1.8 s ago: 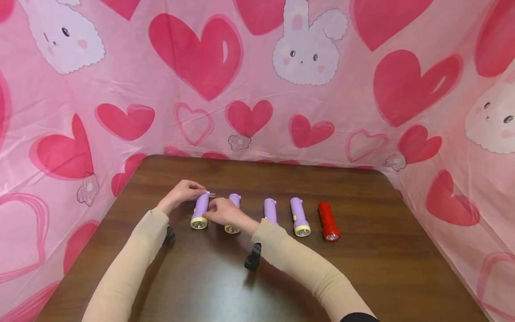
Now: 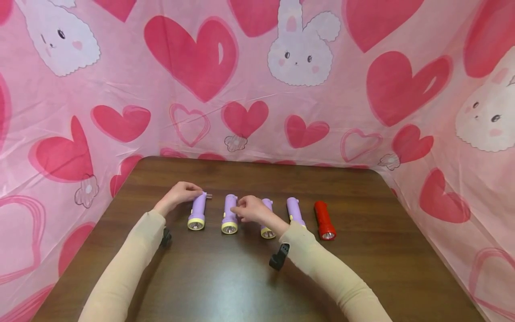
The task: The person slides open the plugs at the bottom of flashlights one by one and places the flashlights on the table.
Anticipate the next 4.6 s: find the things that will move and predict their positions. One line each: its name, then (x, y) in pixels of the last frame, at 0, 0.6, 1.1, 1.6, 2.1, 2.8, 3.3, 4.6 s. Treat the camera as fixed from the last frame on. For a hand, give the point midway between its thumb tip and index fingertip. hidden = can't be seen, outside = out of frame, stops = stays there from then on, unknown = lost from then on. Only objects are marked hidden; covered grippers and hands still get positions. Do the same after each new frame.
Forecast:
right hand: (233, 209) (234, 215) (232, 221) (231, 223) (229, 224) (228, 223) (229, 223) (231, 216)

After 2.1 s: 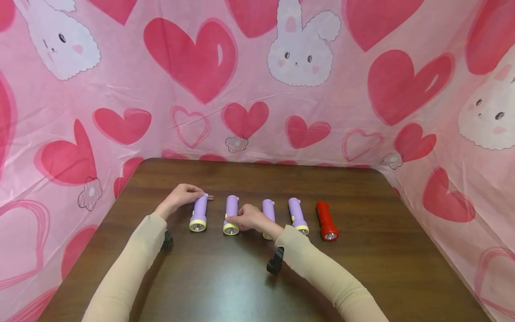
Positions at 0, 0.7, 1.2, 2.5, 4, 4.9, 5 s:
purple flashlight with yellow rim: (232, 215) (232, 215) (232, 215) (233, 210) (239, 201) stops
left hand: (202, 195) (202, 195) (202, 195) (201, 185) (230, 181) stops
right hand: (231, 225) (230, 224) (230, 224) (233, 217) (239, 207) stops

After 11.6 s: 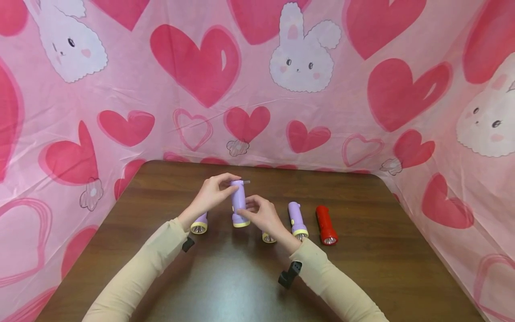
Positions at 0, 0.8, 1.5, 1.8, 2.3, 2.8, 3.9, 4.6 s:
purple flashlight with yellow rim: (239, 203) (238, 204) (236, 204) (235, 205) (232, 207) (232, 209) (231, 214) (231, 215)
left hand: (238, 184) (237, 185) (236, 186) (235, 187) (232, 189) (232, 192) (232, 199) (232, 199)
right hand: (239, 208) (238, 210) (236, 212) (235, 213) (233, 214) (233, 216) (231, 222) (230, 223)

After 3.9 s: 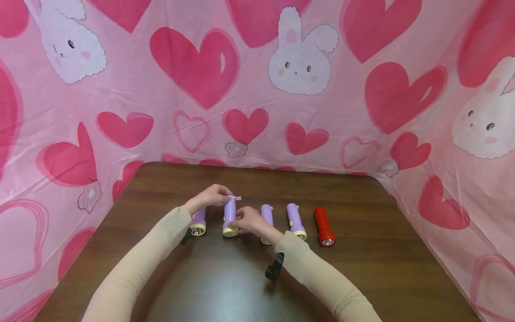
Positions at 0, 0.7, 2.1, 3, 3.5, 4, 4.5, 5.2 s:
right hand: (229, 224) (229, 224) (230, 223) (245, 213) (259, 210) (266, 213) (269, 217) (271, 223)

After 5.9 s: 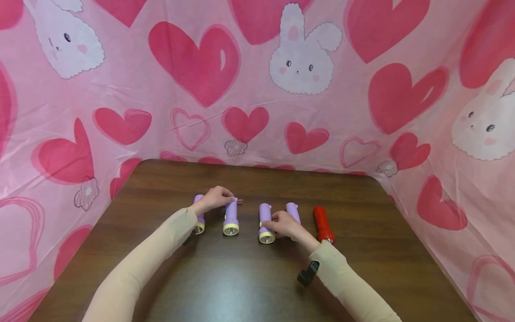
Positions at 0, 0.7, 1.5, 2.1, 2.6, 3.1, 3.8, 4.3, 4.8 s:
purple flashlight with yellow rim: (266, 222) (265, 223) (265, 222) (266, 220) (264, 218) (264, 217) (263, 214) (260, 212) (259, 211)
left hand: (233, 201) (233, 201) (233, 200) (232, 199) (233, 198) (232, 194) (238, 189) (244, 190) (249, 191)
right hand: (266, 226) (263, 229) (263, 228) (263, 225) (263, 222) (264, 220) (262, 216) (259, 216) (258, 214)

